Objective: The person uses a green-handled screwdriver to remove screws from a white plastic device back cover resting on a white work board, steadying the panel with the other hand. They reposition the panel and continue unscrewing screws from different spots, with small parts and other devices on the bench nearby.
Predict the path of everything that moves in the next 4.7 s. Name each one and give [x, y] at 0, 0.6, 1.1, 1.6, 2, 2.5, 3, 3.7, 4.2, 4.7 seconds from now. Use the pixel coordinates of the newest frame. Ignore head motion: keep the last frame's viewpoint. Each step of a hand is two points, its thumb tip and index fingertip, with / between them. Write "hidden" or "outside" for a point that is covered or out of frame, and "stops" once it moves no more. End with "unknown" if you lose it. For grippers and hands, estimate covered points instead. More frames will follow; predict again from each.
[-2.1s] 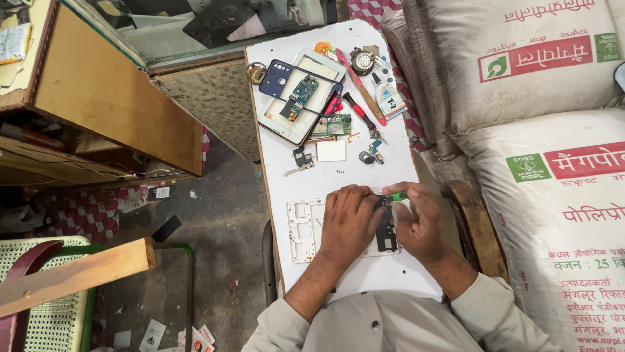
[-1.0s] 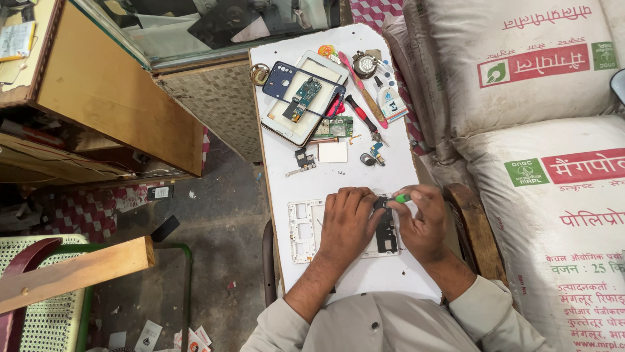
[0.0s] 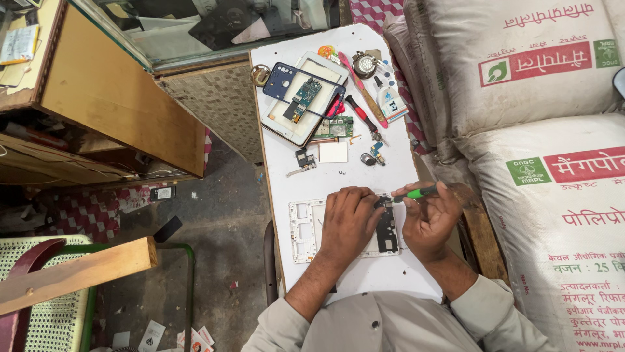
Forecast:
green-handled screwdriver: [414, 195] [420, 190] [415, 190] [415, 190] [408, 193] [400, 190] [397, 189] [389, 193] stops
left hand: [382, 211]/[375, 199] [362, 197]/[357, 193] [337, 176]/[336, 167] [348, 200]/[344, 187] [376, 223]/[365, 194] stops
right hand: [407, 198]/[439, 183] [411, 195]/[448, 175] [406, 195]/[438, 174] [405, 195]/[438, 175] [401, 196]/[426, 181] [396, 192]/[412, 175] [394, 192]/[407, 179] [380, 198]/[395, 188] stops

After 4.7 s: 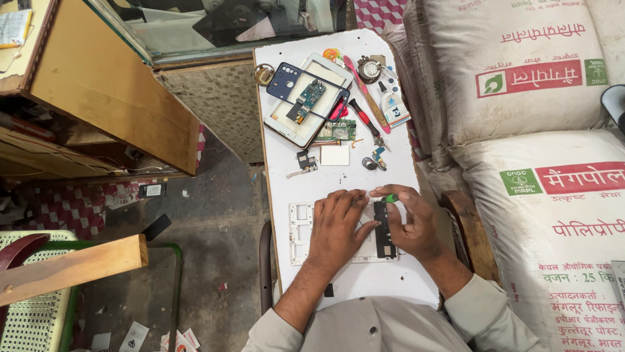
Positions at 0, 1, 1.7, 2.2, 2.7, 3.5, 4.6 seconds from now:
left hand: [375, 225]/[365, 197] [368, 218]/[354, 192] [358, 210]/[323, 173] [356, 211]/[321, 175] [356, 210]/[325, 174] [358, 211]/[333, 177] [372, 214]/[368, 205]

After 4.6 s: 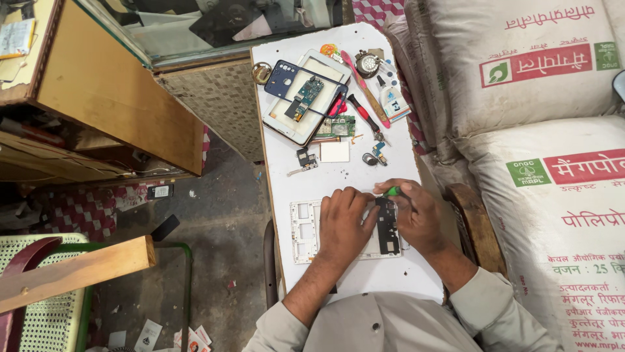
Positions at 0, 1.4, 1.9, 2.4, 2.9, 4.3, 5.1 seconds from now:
green-handled screwdriver: [393, 192] [393, 192] [396, 189] [394, 189] [406, 185] [393, 192] [397, 190]
right hand: [392, 196]/[401, 184] [388, 195]/[402, 183] [391, 192]/[408, 176] [391, 193]/[406, 178] [398, 190]/[424, 172] [387, 198]/[400, 186] [390, 194]/[409, 181]

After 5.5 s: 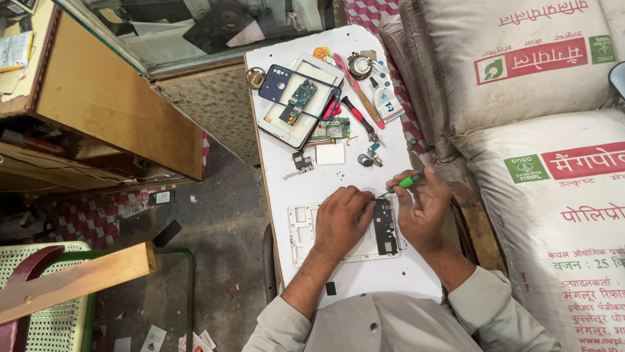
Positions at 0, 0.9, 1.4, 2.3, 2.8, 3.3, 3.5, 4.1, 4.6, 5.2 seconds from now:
green-handled screwdriver: [405, 183] [414, 180] [415, 179] [416, 180] [415, 180] [414, 180] [413, 180] [412, 180] [440, 206] [425, 217]
white plastic back cover with black strip: [343, 231] [345, 231] [347, 233] [347, 233] [352, 242] [352, 242] [351, 242] [351, 242] [348, 244] [347, 232]
left hand: [372, 204]/[369, 198] [374, 202]/[371, 198] [335, 178]/[333, 175] [321, 178]/[320, 174] [335, 207]/[330, 203] [343, 206]/[338, 202] [338, 196]/[332, 194] [322, 186]/[322, 181] [380, 259]/[371, 220] [386, 253]/[369, 207]
right hand: [397, 187]/[426, 168] [404, 186]/[440, 164] [406, 185]/[441, 161] [405, 186]/[440, 162] [404, 186]/[440, 162] [403, 187]/[439, 162] [402, 187]/[436, 161] [400, 187]/[434, 163] [429, 211]/[476, 197] [419, 223]/[451, 215]

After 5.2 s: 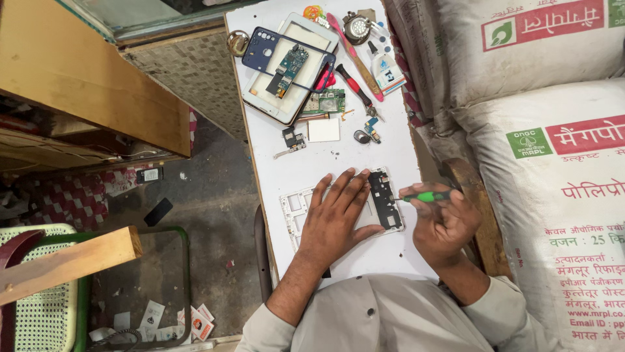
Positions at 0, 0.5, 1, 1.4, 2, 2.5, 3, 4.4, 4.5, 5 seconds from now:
green-handled screwdriver: [425, 197] [408, 196] [402, 198] [396, 200] [400, 191] [400, 194] [400, 193] [408, 189] [405, 191] [403, 190]
right hand: [417, 202]/[453, 194] [404, 199]/[426, 192] [390, 203]/[414, 196] [394, 203]/[401, 199] [400, 194]/[410, 184] [400, 199]/[411, 186] [401, 199]/[414, 186] [407, 196]/[426, 180] [404, 204]/[422, 186] [400, 204]/[417, 184]

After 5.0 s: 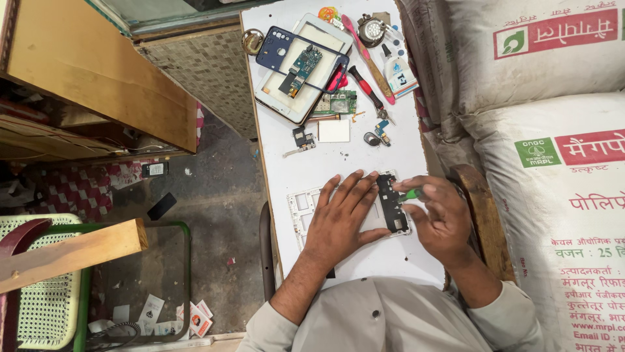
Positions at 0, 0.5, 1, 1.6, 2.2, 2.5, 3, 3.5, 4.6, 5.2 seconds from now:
green-handled screwdriver: [410, 195] [415, 195] [438, 191] [420, 202] [420, 203] [416, 204] [416, 203] [426, 197] [423, 193] [420, 194]
left hand: [389, 235]/[374, 186] [388, 236]/[377, 188] [387, 231]/[381, 195] [391, 220]/[386, 193] [391, 218]/[388, 192] [391, 219]/[386, 191] [391, 218]/[387, 190] [390, 217]/[385, 192] [347, 173]/[343, 168] [323, 164]/[324, 153]
right hand: [406, 208]/[425, 189] [408, 205]/[433, 188] [430, 197]/[470, 179] [412, 206]/[442, 201] [411, 206]/[440, 203] [408, 207]/[436, 198] [408, 205]/[435, 201] [418, 201]/[453, 190] [414, 198]/[449, 182] [411, 200]/[445, 183]

